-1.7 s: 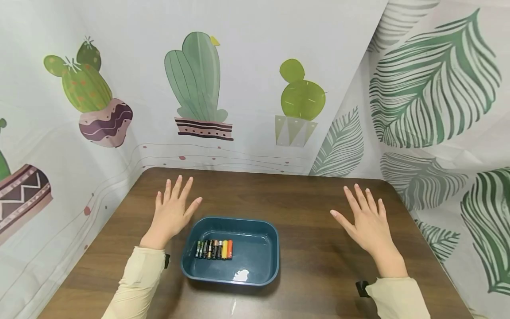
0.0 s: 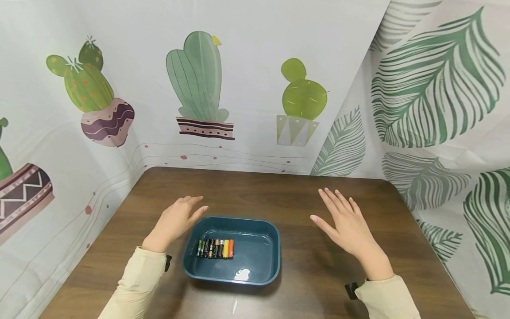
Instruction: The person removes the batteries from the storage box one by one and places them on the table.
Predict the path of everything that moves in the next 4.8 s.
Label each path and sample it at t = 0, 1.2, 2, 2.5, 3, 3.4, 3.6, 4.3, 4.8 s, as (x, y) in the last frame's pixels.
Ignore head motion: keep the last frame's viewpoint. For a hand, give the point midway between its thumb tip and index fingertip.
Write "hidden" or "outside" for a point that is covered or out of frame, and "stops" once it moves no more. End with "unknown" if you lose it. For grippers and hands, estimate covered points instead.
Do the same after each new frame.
left hand: (204, 204) (204, 219) stops

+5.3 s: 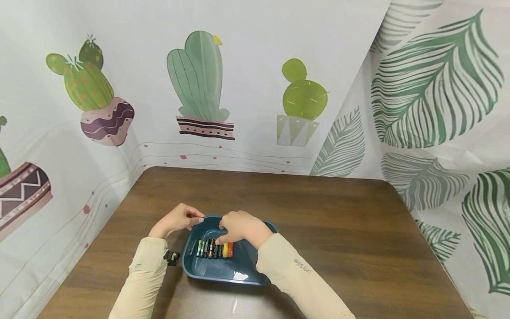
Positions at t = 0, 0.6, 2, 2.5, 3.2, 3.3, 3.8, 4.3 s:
orange battery: (230, 250) hidden hidden hidden (243, 238) (247, 235) (268, 227) (282, 230)
right hand: (219, 238) (229, 251) (232, 254) (233, 251) (246, 242) (249, 239) (269, 232) (285, 234)

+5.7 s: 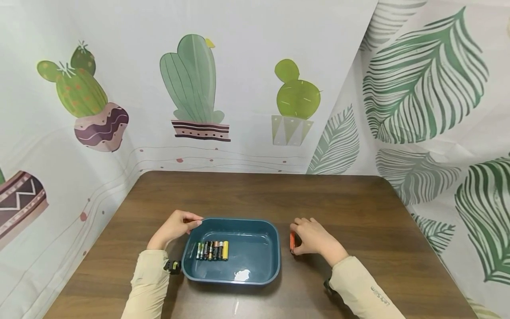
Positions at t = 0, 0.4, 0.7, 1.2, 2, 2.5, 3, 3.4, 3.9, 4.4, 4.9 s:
right hand: (296, 245) (295, 245) (295, 245) (295, 242) (274, 224) (251, 224) (231, 236) (224, 245) (222, 252) stops

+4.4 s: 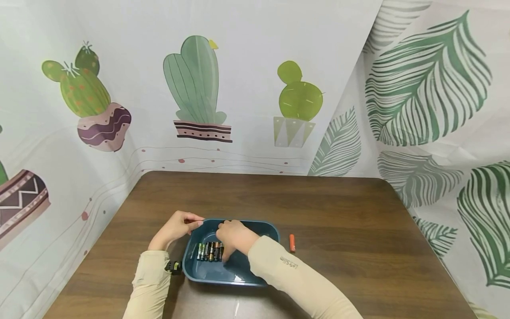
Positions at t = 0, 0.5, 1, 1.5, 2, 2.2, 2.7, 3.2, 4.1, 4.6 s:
yellow battery: hidden hidden hidden hidden (227, 243) (232, 237) (248, 228) (268, 221) (298, 239) (297, 241)
right hand: (222, 253) (223, 254) (225, 254) (226, 253) (226, 247) (232, 243) (249, 234) (270, 226) (300, 242) (298, 246)

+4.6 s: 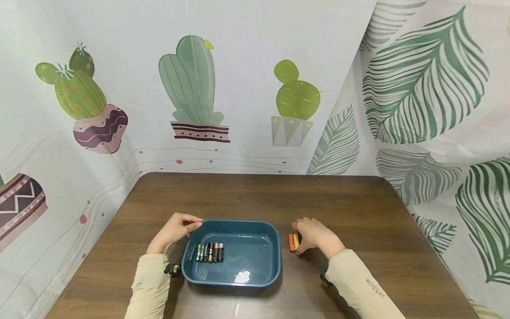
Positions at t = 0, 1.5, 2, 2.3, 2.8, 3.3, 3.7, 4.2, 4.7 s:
black and silver battery: (221, 252) (221, 252) (221, 252) hidden hidden hidden hidden (242, 239) (266, 228)
right hand: (297, 246) (232, 228) (219, 248) (219, 256) (219, 256) (221, 257) (225, 253) (239, 241) (266, 231)

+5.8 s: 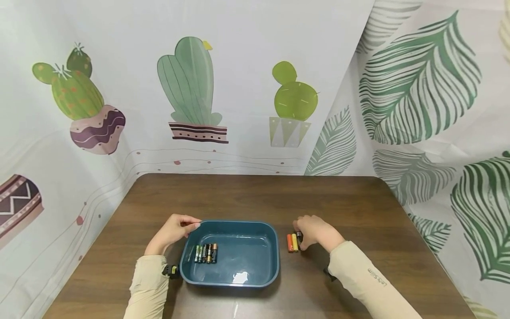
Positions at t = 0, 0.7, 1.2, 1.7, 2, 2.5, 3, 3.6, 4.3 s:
right hand: (302, 243) (301, 245) (302, 246) (283, 228) (259, 224) (230, 233) (214, 247) (212, 254) (214, 255)

